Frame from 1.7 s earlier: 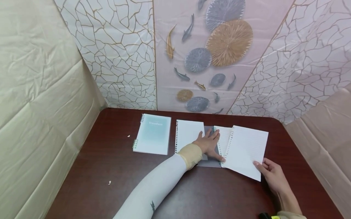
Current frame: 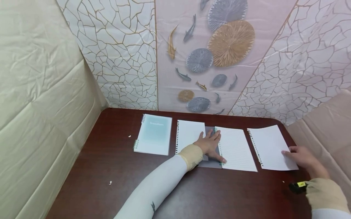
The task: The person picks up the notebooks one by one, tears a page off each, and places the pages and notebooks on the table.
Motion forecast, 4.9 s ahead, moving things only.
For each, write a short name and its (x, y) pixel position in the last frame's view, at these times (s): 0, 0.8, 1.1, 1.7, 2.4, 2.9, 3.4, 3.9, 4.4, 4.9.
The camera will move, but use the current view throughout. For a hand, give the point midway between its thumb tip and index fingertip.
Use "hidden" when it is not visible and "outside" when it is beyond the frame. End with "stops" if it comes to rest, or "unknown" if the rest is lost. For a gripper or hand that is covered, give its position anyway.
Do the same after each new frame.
right hand: (287, 154) (284, 144) (261, 132) (234, 151) stops

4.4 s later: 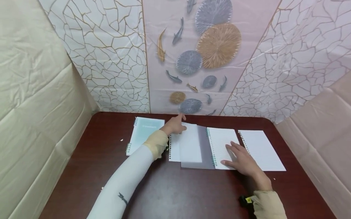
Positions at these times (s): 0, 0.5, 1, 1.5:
spiral notebook with translucent gray cover: (219, 148) (224, 147) (228, 146) (228, 148)
left hand: (190, 124) (213, 118) (225, 148) (224, 154)
right hand: (227, 152) (227, 152) (244, 138) (246, 148)

